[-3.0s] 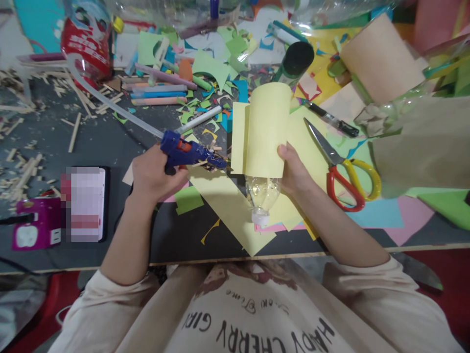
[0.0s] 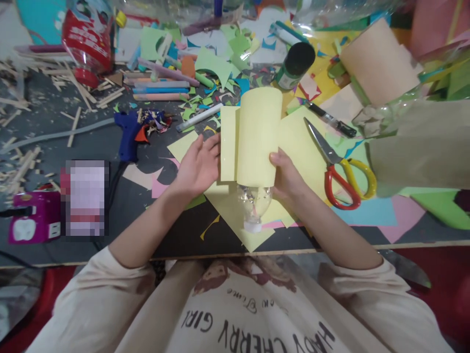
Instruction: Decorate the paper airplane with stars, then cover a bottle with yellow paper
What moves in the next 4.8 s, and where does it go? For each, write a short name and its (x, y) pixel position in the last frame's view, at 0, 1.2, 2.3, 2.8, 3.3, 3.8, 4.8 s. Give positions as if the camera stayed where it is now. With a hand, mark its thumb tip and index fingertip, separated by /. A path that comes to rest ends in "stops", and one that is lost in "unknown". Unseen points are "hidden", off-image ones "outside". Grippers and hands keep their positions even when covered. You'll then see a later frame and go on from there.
plastic bottle wrapped in yellow paper: (258, 150) (259, 143) (262, 139) (262, 143) (253, 156) (254, 166) (258, 170)
left hand: (205, 134)/(228, 139) (206, 163)/(223, 134) (223, 174)/(246, 153) (230, 187)/(253, 161) (230, 181)/(251, 153) (235, 206)/(259, 175) (219, 164)/(222, 129)
right hand: (264, 154)/(249, 144) (262, 150)/(254, 140) (269, 142)/(251, 137) (281, 133)/(245, 143) (265, 148)/(237, 158) (263, 147)/(241, 159) (258, 149)/(237, 169)

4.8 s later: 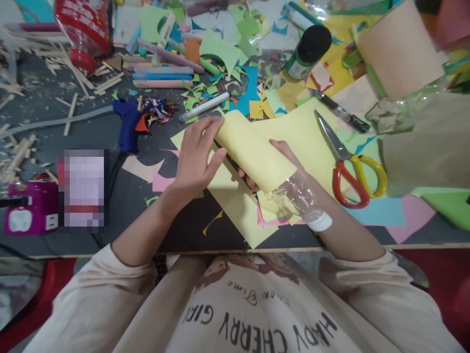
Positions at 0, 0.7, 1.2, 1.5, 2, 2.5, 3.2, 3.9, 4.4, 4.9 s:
plastic bottle wrapped in yellow paper: (264, 164) (262, 160) (259, 164) (261, 164) (262, 157) (276, 121) (291, 81) stops
yellow paper strip: (226, 186) (226, 186) (226, 186) (226, 186) (226, 186) (226, 186) (231, 190) (228, 175) (231, 147) (228, 141)
left hand: (223, 156)/(227, 119) (264, 210)/(276, 184) (235, 174)/(246, 137) (224, 161)/(232, 121) (258, 213)/(282, 185) (198, 128)/(191, 123) (214, 142)/(201, 138) (199, 123)/(185, 120) (210, 137)/(214, 120) (208, 139)/(212, 114)
right hand: (265, 141)/(241, 163) (269, 134)/(251, 153) (264, 139)/(242, 167) (257, 139)/(236, 164) unknown

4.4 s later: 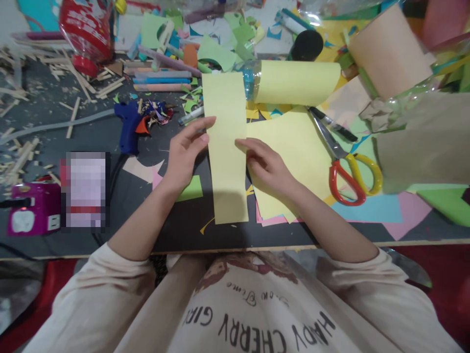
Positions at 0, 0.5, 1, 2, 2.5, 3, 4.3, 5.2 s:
yellow paper strip: (228, 147) (225, 141) (235, 130) (236, 179) stops
left hand: (208, 138)/(212, 122) (206, 139)/(210, 115) (215, 145)/(207, 117) (234, 164)/(232, 129) (233, 162)/(233, 145) (233, 161)/(234, 150) stops
right hand: (246, 160)/(229, 145) (231, 183)/(231, 182) (239, 164)/(243, 157) (244, 161)/(244, 149) (245, 154)/(244, 151) (246, 154)/(248, 154) (246, 153)/(253, 160) (246, 153)/(252, 159)

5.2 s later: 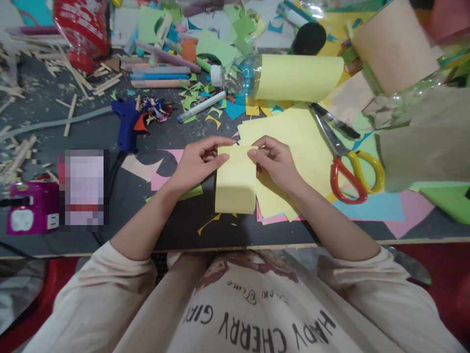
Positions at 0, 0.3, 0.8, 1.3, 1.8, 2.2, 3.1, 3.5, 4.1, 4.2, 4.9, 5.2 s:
yellow paper strip: (236, 179) (236, 179) (235, 181) (234, 186) (252, 132) (244, 128) (247, 124) (247, 123) (256, 117) (255, 117) (253, 120) (238, 160)
left hand: (231, 159)/(235, 148) (233, 159)/(234, 149) (232, 159)/(234, 149) (236, 169)/(240, 141) (222, 146)/(205, 111) (205, 132)/(188, 123) (206, 133)/(207, 129) (210, 133)/(207, 124) (208, 135)/(207, 121) (210, 134)/(211, 129) (217, 140)/(217, 129) (194, 132)/(196, 112)
right hand: (246, 150)/(253, 157) (246, 151)/(253, 157) (247, 152)/(252, 158) (240, 157)/(252, 167) (286, 120)/(287, 141) (273, 130)/(283, 146) (278, 126)/(287, 142) (279, 125)/(286, 141) (285, 120)/(293, 137) (285, 120)/(293, 137) (283, 120)/(292, 138) (260, 138)/(273, 150)

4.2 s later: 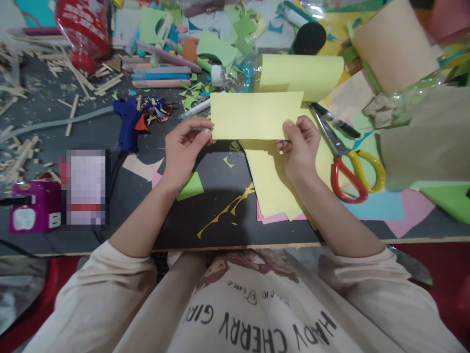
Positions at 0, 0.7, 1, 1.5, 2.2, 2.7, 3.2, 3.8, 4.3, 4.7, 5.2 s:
yellow paper strip: (256, 116) (253, 119) (238, 159) (236, 155) (232, 159) stops
black pen: (337, 121) (337, 121) (337, 121) (337, 121) (337, 121) (337, 121) (337, 121) (322, 113) (282, 133) (259, 156) (264, 153)
left hand: (210, 133)/(211, 129) (218, 139)/(217, 128) (194, 131)/(196, 112) (246, 193)/(259, 182) (261, 201)/(273, 178) (262, 200)/(275, 180) (262, 201)/(276, 179) (263, 200)/(277, 180) (264, 202)/(276, 180) (264, 202)/(269, 185) (231, 172)/(234, 146)
right hand: (285, 119)/(293, 136) (283, 119)/(292, 138) (260, 137)/(273, 149) (252, 151)/(260, 157) (238, 140)/(236, 146) (238, 140)/(235, 144) (285, 117)/(278, 113) (318, 127)/(313, 115) (270, 137)/(272, 127) (244, 151)/(240, 145) (244, 148)/(240, 142)

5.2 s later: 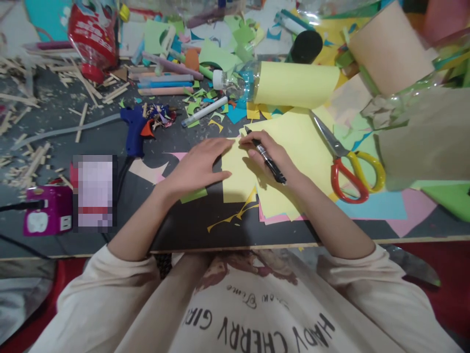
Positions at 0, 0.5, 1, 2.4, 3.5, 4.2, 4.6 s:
black pen: (265, 156) (291, 142) (260, 162) (256, 165) (262, 161) (264, 159) (267, 158)
left hand: (233, 174)/(236, 148) (233, 184)/(230, 144) (231, 176)/(230, 146) (232, 176)/(227, 133) stops
right hand: (245, 151)/(242, 145) (279, 126)/(259, 129) (230, 161)/(232, 162) (229, 166)/(228, 170) (235, 157)/(232, 162) (237, 155)/(237, 159) (240, 153)/(241, 159)

